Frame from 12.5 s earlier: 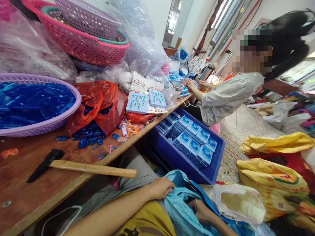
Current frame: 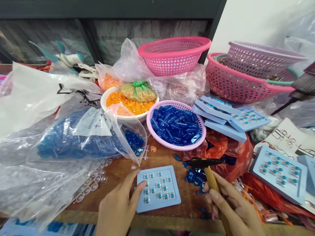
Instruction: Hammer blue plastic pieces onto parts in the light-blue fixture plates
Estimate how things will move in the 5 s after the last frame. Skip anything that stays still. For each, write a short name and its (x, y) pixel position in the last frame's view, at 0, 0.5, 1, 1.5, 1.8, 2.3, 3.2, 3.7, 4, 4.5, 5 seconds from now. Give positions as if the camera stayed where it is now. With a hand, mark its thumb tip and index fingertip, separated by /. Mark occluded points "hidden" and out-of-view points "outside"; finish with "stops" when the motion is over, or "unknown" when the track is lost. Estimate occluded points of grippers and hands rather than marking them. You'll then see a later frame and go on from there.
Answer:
wooden-handled hammer: (213, 182) (230, 188) (212, 185) (199, 189) (195, 196) (176, 203) (188, 216) (175, 210) (178, 210) (176, 203) (176, 198)
translucent blue plastic cap: hidden hidden (128, 179) (130, 181) (161, 199) (159, 196) (161, 198) (161, 198) (162, 197) (161, 196) (158, 199)
left hand: (141, 181)/(141, 171) (190, 178)/(194, 182) (127, 174)/(131, 173) (134, 182)/(135, 178) (165, 200)/(166, 198) (160, 201)/(162, 192) (161, 203)/(165, 195) (162, 203)/(166, 194) (161, 202)/(165, 192) (153, 190)/(157, 184) (141, 174)/(143, 171)
right hand: (211, 191)/(207, 172) (227, 197)/(221, 180) (214, 197)/(210, 178) (198, 196)/(204, 181) (198, 205)/(200, 190) (189, 213)/(182, 205) (196, 219)/(188, 214) (190, 222)/(181, 213) (195, 219)/(185, 210) (191, 216)/(183, 206) (192, 212)/(182, 196)

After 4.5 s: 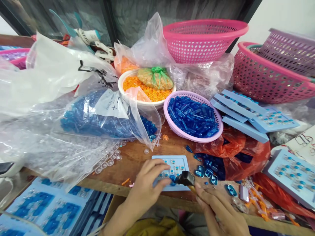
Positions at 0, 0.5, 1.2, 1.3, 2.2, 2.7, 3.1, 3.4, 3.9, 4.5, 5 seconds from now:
wooden-handled hammer: (191, 186) (192, 182) (181, 169) (187, 167) (177, 166) (178, 166) (184, 164) (182, 165) (178, 167) (174, 167) (177, 166)
left hand: (164, 173)/(169, 168) (154, 157)/(156, 155) (163, 164)/(166, 160) (164, 163)/(166, 160) (139, 159)/(142, 154) (120, 154)/(122, 155) (160, 163)/(159, 161) (158, 162)/(159, 159) (156, 163)/(161, 160) (146, 159)/(150, 156) (132, 160)/(136, 156)
right hand: (201, 199)/(194, 189) (202, 196)/(194, 181) (192, 179)/(182, 170) (194, 177)/(187, 168) (188, 178)/(179, 165) (186, 176)/(178, 165) (189, 175)/(184, 163) (188, 180)/(180, 167) (186, 182)/(179, 168) (184, 182)/(175, 168) (184, 178)/(178, 165)

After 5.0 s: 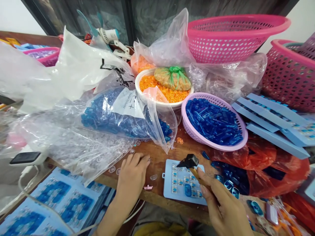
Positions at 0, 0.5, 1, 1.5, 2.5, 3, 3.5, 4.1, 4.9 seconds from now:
wooden-handled hammer: (195, 172) (197, 172) (209, 188) (197, 185) (192, 183) (195, 184) (200, 185) (196, 182) (209, 178)
left hand: (146, 160)/(149, 157) (150, 162)/(152, 158) (175, 174)/(177, 167) (176, 174)/(179, 174) (175, 171)/(178, 172) (173, 172)/(179, 172) (173, 171)/(178, 172) (155, 170)/(158, 166) (138, 162)/(139, 159)
right hand: (204, 187)/(196, 172) (204, 184)/(197, 170) (214, 202)/(209, 186) (204, 201)/(200, 185) (205, 201)/(195, 184) (208, 204)/(198, 187) (212, 204)/(203, 186) (208, 202)/(196, 183) (217, 190)/(212, 169)

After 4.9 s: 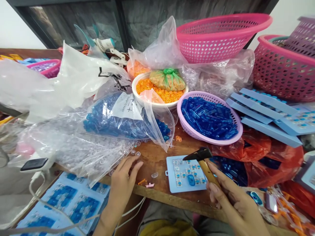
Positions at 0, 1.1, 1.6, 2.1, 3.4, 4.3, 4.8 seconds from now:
wooden-handled hammer: (207, 172) (201, 186) (198, 179) (202, 177) (208, 174) (203, 186) (200, 193)
left hand: (139, 162)/(140, 159) (175, 171)/(179, 174) (140, 158)/(142, 154) (156, 162)/(161, 156) (159, 159)/(164, 156) (177, 181)/(181, 182) (177, 180)/(181, 182)
right hand: (214, 183)/(210, 163) (215, 209)/(211, 186) (209, 200)/(201, 178) (209, 193)/(202, 171) (213, 189)/(208, 170) unknown

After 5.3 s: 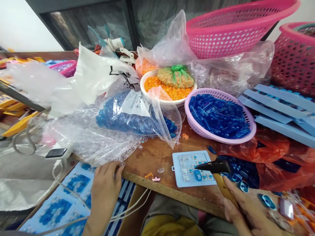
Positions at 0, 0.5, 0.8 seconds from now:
wooden-handled hammer: (214, 186) (223, 182) (222, 175)
left hand: (124, 165)/(124, 164) (151, 159)/(155, 161) (152, 156)/(153, 155)

